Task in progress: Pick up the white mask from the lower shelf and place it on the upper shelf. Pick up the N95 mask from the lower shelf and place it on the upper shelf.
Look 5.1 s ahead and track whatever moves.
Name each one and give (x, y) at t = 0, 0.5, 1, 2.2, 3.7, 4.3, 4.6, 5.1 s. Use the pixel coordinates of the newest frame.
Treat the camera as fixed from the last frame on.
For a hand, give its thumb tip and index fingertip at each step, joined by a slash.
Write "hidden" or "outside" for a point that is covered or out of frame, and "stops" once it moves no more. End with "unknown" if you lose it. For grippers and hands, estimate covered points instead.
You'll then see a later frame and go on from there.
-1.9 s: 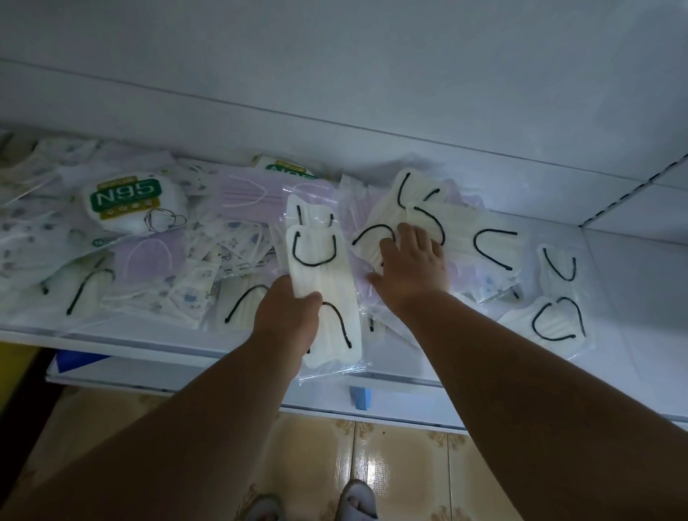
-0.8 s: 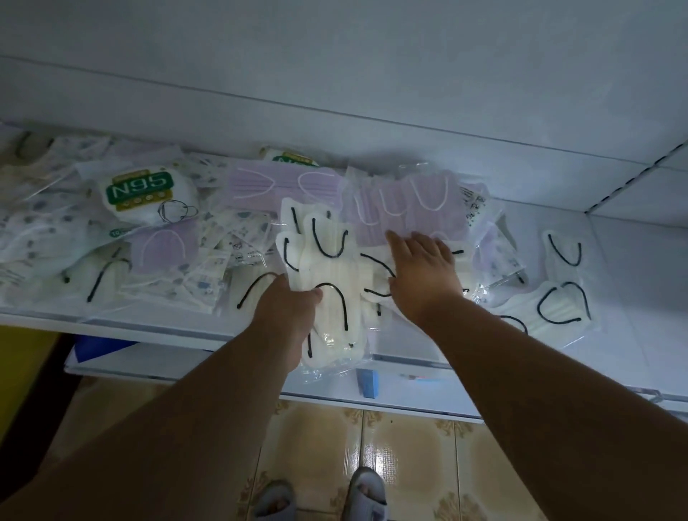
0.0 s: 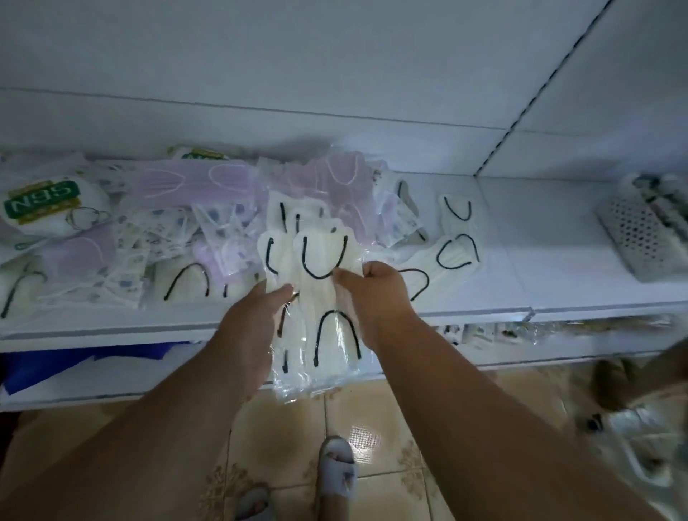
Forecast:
bunch of white masks with black ear loops: (314, 295) (379, 498) outside hidden outside stops
N95 mask packet with green label: (48, 204) (48, 204) (48, 204) (48, 204) (48, 204) (48, 204) (48, 204) (23, 207)
left hand: (294, 287)/(291, 279) outside/(356, 480) outside unknown
right hand: (334, 272)/(369, 285) (425, 511)/(399, 457) outside unknown

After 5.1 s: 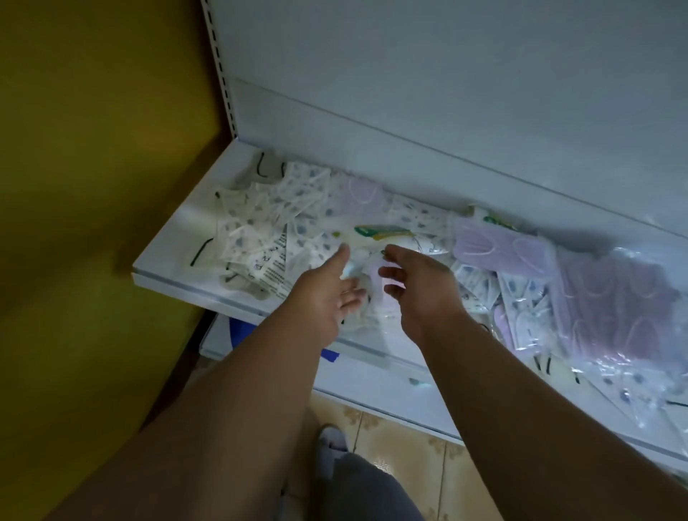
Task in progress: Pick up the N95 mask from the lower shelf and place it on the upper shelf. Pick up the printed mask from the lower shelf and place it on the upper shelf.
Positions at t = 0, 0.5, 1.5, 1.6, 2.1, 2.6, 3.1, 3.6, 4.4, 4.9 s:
N95 mask packet with green label: (378, 236) (353, 291) hidden hidden hidden hidden hidden hidden hidden hidden
left hand: (355, 249)/(357, 271) (319, 321)/(314, 294) unknown
right hand: (394, 256)/(386, 252) (413, 323)/(422, 322) unknown

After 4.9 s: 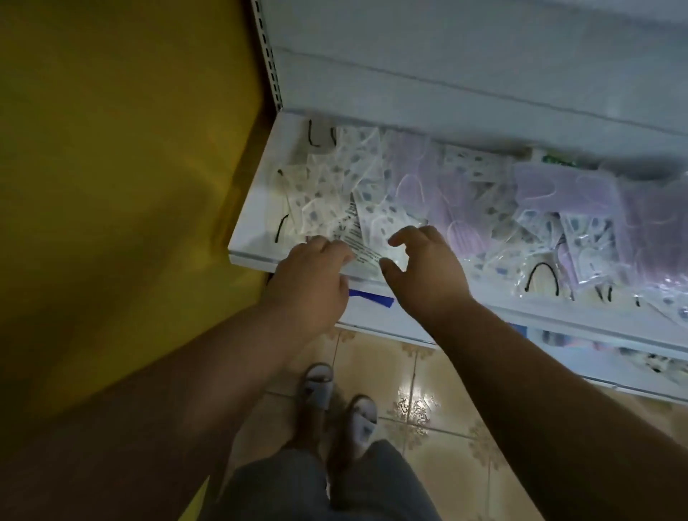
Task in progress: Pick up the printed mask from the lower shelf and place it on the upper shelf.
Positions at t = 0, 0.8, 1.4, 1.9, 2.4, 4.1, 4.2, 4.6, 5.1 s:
bunch of printed masks: (382, 218) (375, 218) (278, 204) (275, 207) (271, 220) hidden (278, 206) (288, 205) (288, 191)
left hand: (344, 269)/(352, 245) (362, 218)/(360, 224) (266, 216)/(268, 201) (268, 216)/(271, 198) (269, 216)/(266, 213) unknown
right hand: (381, 259)/(390, 239) (386, 237)/(394, 209) (322, 204)/(358, 182) (355, 199)/(358, 192) (321, 197)/(356, 190) (346, 200)/(356, 198) (348, 201)/(357, 201) (323, 184)/(334, 184) (295, 204)/(299, 210)

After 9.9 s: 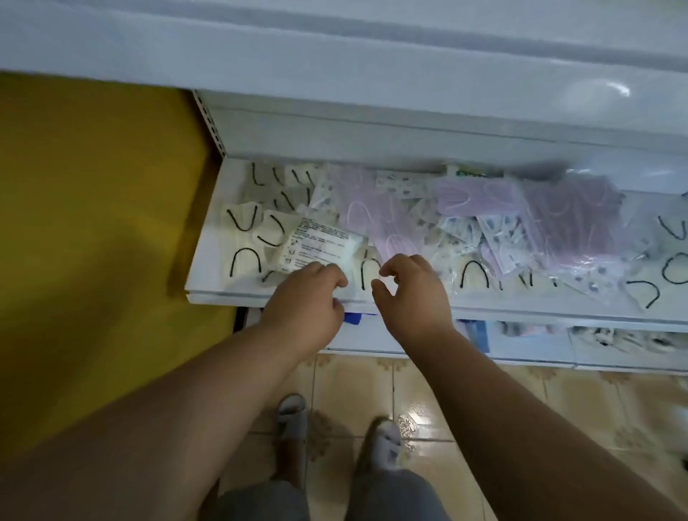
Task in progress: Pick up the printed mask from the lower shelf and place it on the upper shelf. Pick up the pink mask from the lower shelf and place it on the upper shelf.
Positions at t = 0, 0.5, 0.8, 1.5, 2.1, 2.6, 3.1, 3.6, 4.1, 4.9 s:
bunch of pink masks: (393, 228) (387, 226) (379, 238) (318, 253) (389, 247) (424, 257) (429, 242) (431, 245) (430, 250) (501, 264)
left hand: (334, 294)/(343, 274) (381, 254)/(376, 241) (384, 236)/(384, 238) (305, 252)/(310, 250) (383, 250)/(390, 241) (426, 252)/(424, 252) (433, 238)/(430, 237) (442, 249)/(432, 249) (431, 255)/(417, 258) (503, 266)/(499, 255)
right hand: (377, 279)/(381, 269) (401, 249)/(403, 243) (393, 257)/(386, 258) (343, 212)/(332, 203) (439, 231)/(438, 204) (460, 233)/(460, 214) (485, 207)/(483, 225) (478, 234)/(462, 223) (505, 211)/(499, 197) (552, 247)/(565, 232)

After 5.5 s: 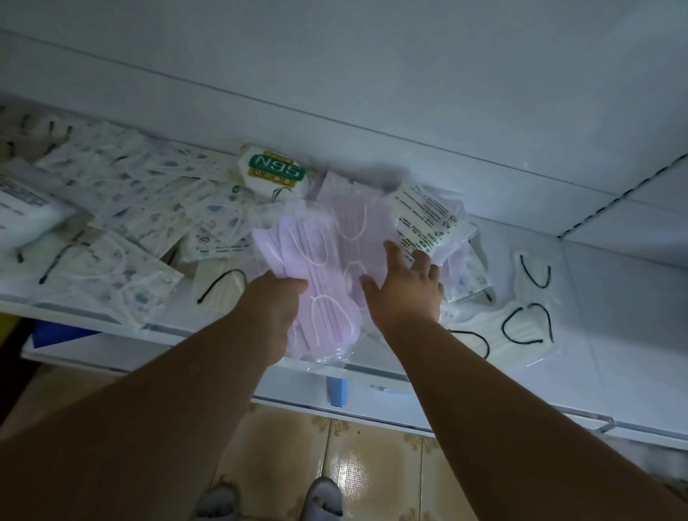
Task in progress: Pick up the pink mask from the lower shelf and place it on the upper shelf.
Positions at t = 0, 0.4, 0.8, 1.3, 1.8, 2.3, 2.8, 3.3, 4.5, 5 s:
bunch of pink masks: (310, 283) (303, 281) (279, 279) (261, 271) (274, 343) outside hidden hidden hidden hidden
left hand: (306, 279)/(304, 277) (296, 277)/(294, 280) (273, 278)/(270, 287) (253, 271)/(259, 272) (245, 339)/(247, 326) outside unknown
right hand: (367, 274)/(394, 239) (355, 276)/(391, 263) (338, 271)/(364, 260) (369, 248)/(369, 243) (323, 368)/(318, 369) outside unknown

